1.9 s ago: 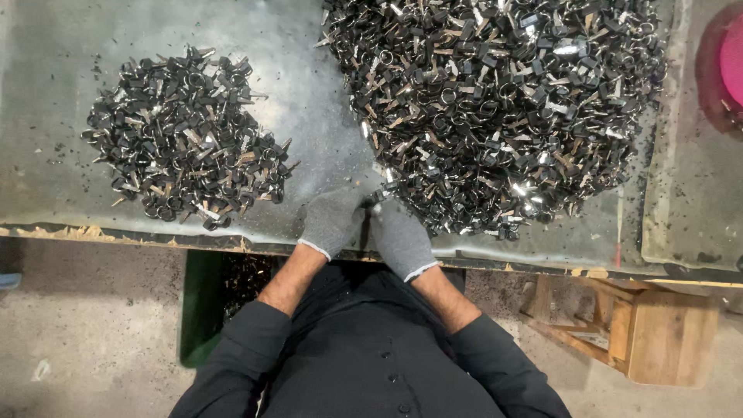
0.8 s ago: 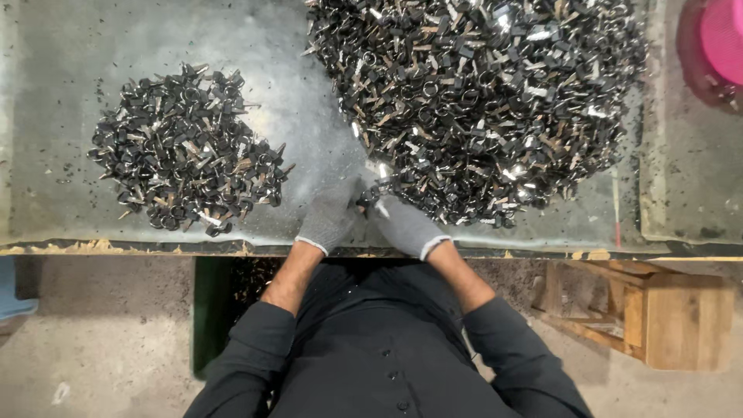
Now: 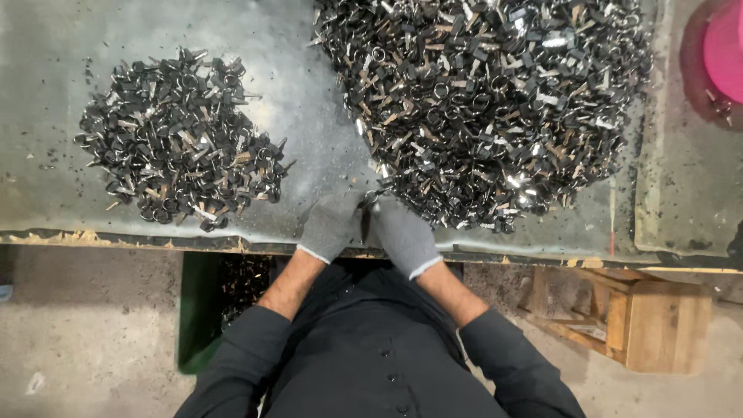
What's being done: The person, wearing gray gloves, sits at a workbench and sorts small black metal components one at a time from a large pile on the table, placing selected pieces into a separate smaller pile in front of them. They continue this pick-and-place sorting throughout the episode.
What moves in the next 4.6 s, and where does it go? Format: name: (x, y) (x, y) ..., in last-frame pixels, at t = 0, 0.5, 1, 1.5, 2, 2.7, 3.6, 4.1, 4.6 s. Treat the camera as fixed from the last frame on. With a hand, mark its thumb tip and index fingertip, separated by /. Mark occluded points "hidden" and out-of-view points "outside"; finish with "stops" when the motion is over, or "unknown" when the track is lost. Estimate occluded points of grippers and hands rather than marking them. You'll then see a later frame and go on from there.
black-headed keys on ring: (370, 199) (369, 201) (368, 200) (364, 200) (366, 204) (286, 165) stops
black-headed keys on ring: hidden hidden hidden hidden hidden (383, 187) (368, 195) (361, 201) (369, 197)
left hand: (359, 208)/(366, 192) (360, 210)/(360, 181) (358, 209)/(364, 190) (351, 211)/(355, 193) (353, 216)/(360, 202) (383, 199)/(370, 194) (357, 196)/(359, 183) (361, 207)/(356, 194) (355, 207)/(369, 181)
right hand: (380, 214)/(387, 205) (376, 212)/(380, 203) (382, 225)/(384, 212) (370, 223)/(372, 201) (372, 220)/(382, 207) (380, 224)/(392, 212) (374, 228)/(384, 209) (372, 226)/(381, 218) (372, 216)/(379, 213)

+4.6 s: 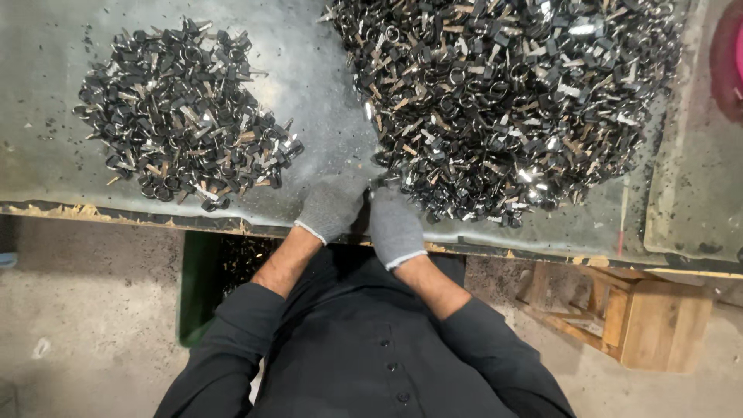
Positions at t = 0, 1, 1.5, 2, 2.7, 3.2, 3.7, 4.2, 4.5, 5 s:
small metal trimming tool: hidden hidden (374, 199) (374, 203) (384, 198) (375, 194) (385, 196) (378, 190) (386, 189) (386, 189)
black-headed keys on ring: (375, 183) (371, 182) (366, 182) (374, 188) (291, 154) stops
black-headed keys on ring: hidden hidden hidden hidden (378, 193) (370, 179) (369, 179) (370, 174) (376, 181) (377, 182)
left hand: (359, 193)/(376, 167) (360, 198)/(369, 183) (361, 199)/(360, 193) (362, 203)/(359, 200) (369, 200)/(373, 186) (362, 194)/(362, 187) (362, 194)/(366, 175) stops
right hand: (376, 203)/(383, 201) (381, 214)/(382, 206) (376, 206)/(381, 191) (373, 209)/(380, 204) (390, 219)/(395, 204) (379, 200)/(388, 194) (380, 206)/(385, 185) (379, 194)/(391, 188) stops

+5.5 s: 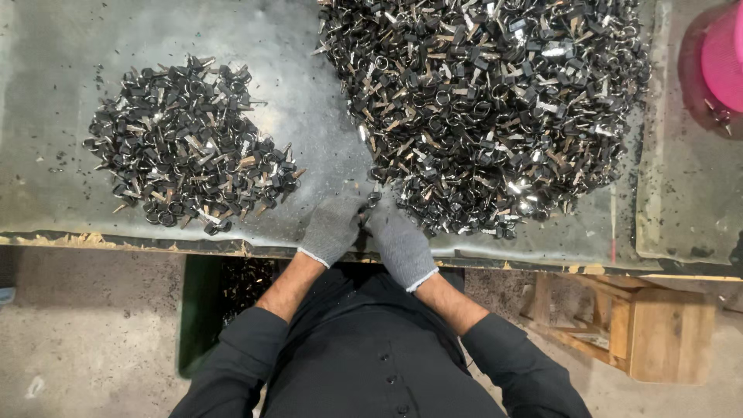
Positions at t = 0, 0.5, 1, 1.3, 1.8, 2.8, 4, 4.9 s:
small metal trimming tool: (383, 208) (383, 208) (375, 213) (370, 216) (374, 222) (370, 226) (380, 221) hidden
left hand: (357, 214)/(369, 195) (356, 219)/(357, 192) (353, 220)/(362, 204) (352, 219)/(363, 206) (355, 222)/(366, 204) (358, 217)/(354, 220) (359, 222)/(365, 207) (358, 224)/(367, 210)
right hand: (381, 225)/(384, 206) (375, 219)/(385, 205) (376, 234)/(377, 226) (371, 230)/(376, 227) (366, 224)/(369, 218) (373, 234)/(380, 226) (376, 229)/(385, 227) (370, 229)/(376, 212)

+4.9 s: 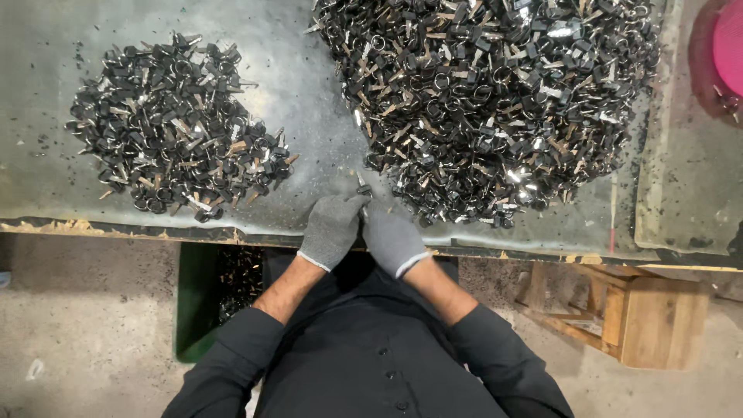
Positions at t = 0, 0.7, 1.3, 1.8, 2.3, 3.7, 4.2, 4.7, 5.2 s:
small metal trimming tool: hidden (369, 217) (374, 210) (378, 216) (375, 213) (371, 206) (372, 203) (382, 200) (371, 215)
black-headed keys on ring: (363, 189) (365, 201) (344, 194) hidden hidden hidden hidden hidden hidden
black-headed keys on ring: hidden hidden hidden hidden (361, 166) (369, 191) (368, 189) (371, 194) (365, 199)
left hand: (353, 211)/(363, 198) (356, 215)/(358, 211) (341, 200)/(336, 200) (363, 199)/(364, 177) (362, 176)/(352, 167) (352, 208)/(360, 196) (353, 207)/(360, 192) (349, 209)/(358, 192) (357, 219)/(357, 216)
right hand: (367, 216)/(373, 199) (371, 225)/(375, 201) (373, 218)/(381, 203) (374, 225)/(376, 185) (369, 223)/(375, 184) (375, 213)/(384, 210) (375, 213)/(382, 209) (371, 211)/(384, 202) (377, 223)/(387, 217)

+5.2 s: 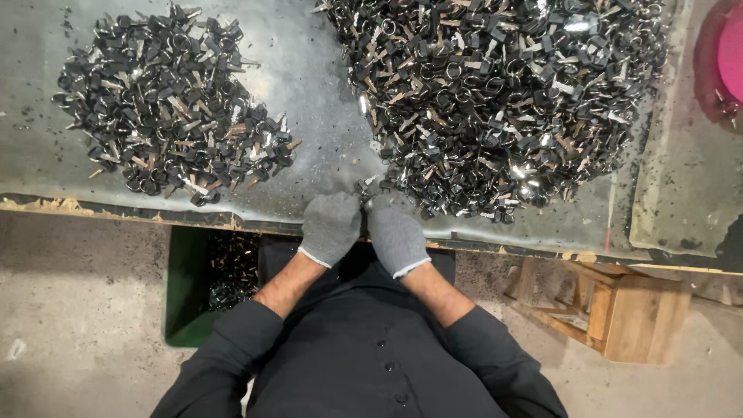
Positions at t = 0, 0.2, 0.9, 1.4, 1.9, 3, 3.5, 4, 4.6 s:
small metal trimming tool: (369, 204) (375, 199) (365, 213) (376, 211) (396, 201) (394, 182) (369, 194) (374, 202) hidden
left hand: (356, 208)/(356, 205) (357, 208)/(353, 207) (369, 190)/(367, 181) (372, 187)/(374, 176) (368, 196)/(367, 186) (367, 211)/(368, 196) (357, 193)/(357, 185) (356, 196)/(353, 182) (358, 197)/(362, 192)
right hand: (375, 213)/(385, 207) (370, 209)/(379, 203) (367, 221)/(377, 203) (375, 220)/(388, 205) (387, 211)/(398, 198) (381, 192)/(392, 178) (376, 206)/(381, 201) (373, 210)/(377, 199) (378, 207)/(386, 204)

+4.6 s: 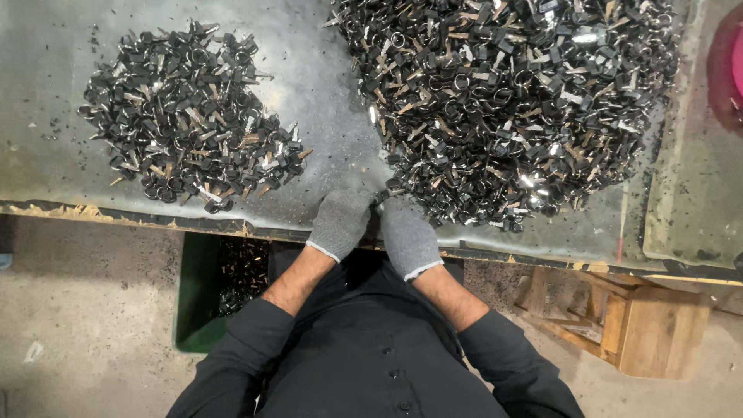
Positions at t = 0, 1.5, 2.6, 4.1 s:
left hand: (367, 205)/(371, 200) (361, 210)/(366, 194) (348, 176)/(334, 169) (364, 202)/(366, 193)
right hand: (386, 216)/(395, 213) (374, 214)/(380, 208) (383, 224)/(387, 206) (380, 211)/(390, 199)

